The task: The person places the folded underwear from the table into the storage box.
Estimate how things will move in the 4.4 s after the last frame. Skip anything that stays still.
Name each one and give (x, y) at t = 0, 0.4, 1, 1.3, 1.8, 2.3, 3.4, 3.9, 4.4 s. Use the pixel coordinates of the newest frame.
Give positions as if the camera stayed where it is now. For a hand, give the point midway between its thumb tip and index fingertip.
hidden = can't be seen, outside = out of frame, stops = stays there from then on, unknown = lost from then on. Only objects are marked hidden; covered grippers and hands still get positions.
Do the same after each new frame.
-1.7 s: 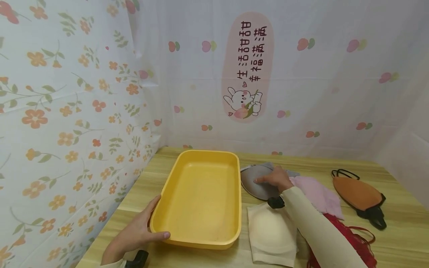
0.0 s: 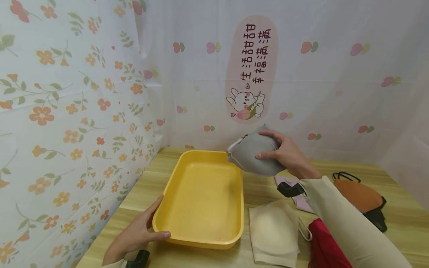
gray bra: (256, 154) (232, 159) (199, 188) (193, 207) (192, 215) (193, 215) (198, 214) stops
right hand: (260, 144) (237, 149) (201, 180) (196, 198) (199, 213) (200, 213) (217, 195) (239, 193) (257, 209)

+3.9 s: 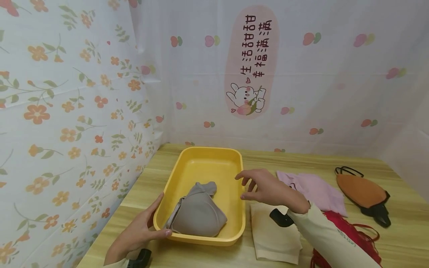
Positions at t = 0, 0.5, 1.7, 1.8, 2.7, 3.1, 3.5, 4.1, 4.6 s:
cream bra: (275, 233) (275, 233) (275, 227) (274, 227) (273, 211) (269, 201) (246, 194) (205, 194) (197, 208)
right hand: (240, 190) (259, 206) (274, 221) (274, 219) (278, 198) (275, 188) (252, 182) (207, 181) (199, 195)

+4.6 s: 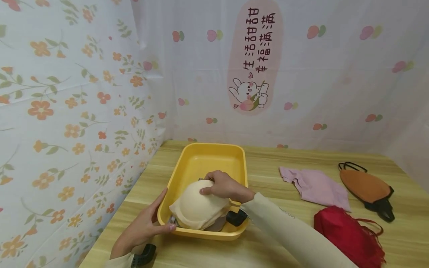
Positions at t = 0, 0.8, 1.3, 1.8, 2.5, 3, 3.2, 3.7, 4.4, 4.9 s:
pink bra: (318, 187) (318, 187) (318, 187) (318, 187) (318, 187) (315, 186) (311, 184) (305, 176) (294, 164) (271, 159)
right hand: (203, 191) (208, 189) (235, 174) (277, 162) (320, 176) (318, 179) (314, 178) (311, 166) (297, 151) (274, 145)

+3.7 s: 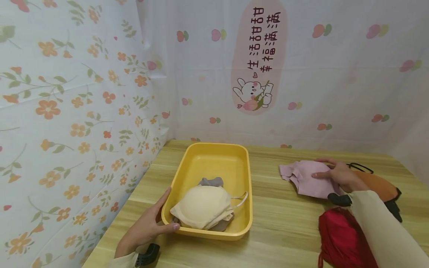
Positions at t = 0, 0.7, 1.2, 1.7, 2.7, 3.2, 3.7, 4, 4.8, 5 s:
pink bra: (311, 178) (299, 165) (276, 160) (252, 154) (219, 165) (216, 170) stops
right hand: (316, 167) (302, 152) (278, 145) (256, 140) (228, 154) (229, 162) (229, 161) (231, 162) (300, 189) (324, 202)

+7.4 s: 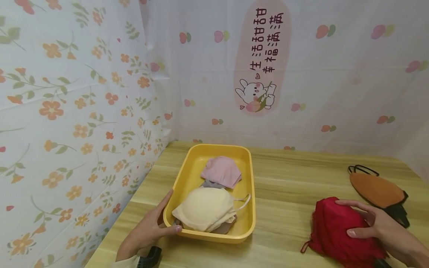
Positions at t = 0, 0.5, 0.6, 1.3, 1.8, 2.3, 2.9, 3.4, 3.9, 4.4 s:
red bra: (343, 232) (329, 220) (327, 216) (293, 188) (256, 164) (233, 158) (221, 160) (217, 168) stops
right hand: (345, 216) (328, 201) (325, 197) (297, 171) (259, 150) (238, 143) (228, 148) (224, 157) (227, 161) (232, 156)

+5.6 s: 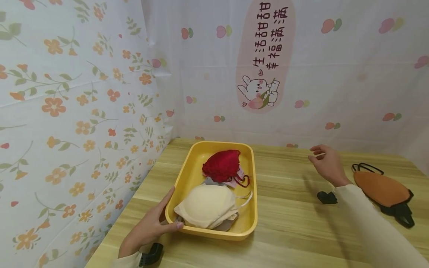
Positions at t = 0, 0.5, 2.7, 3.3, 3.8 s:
orange bra with black straps: (382, 189) (382, 189) (385, 192) (376, 182) (366, 173)
right hand: (312, 153) (338, 164) (402, 186) unknown

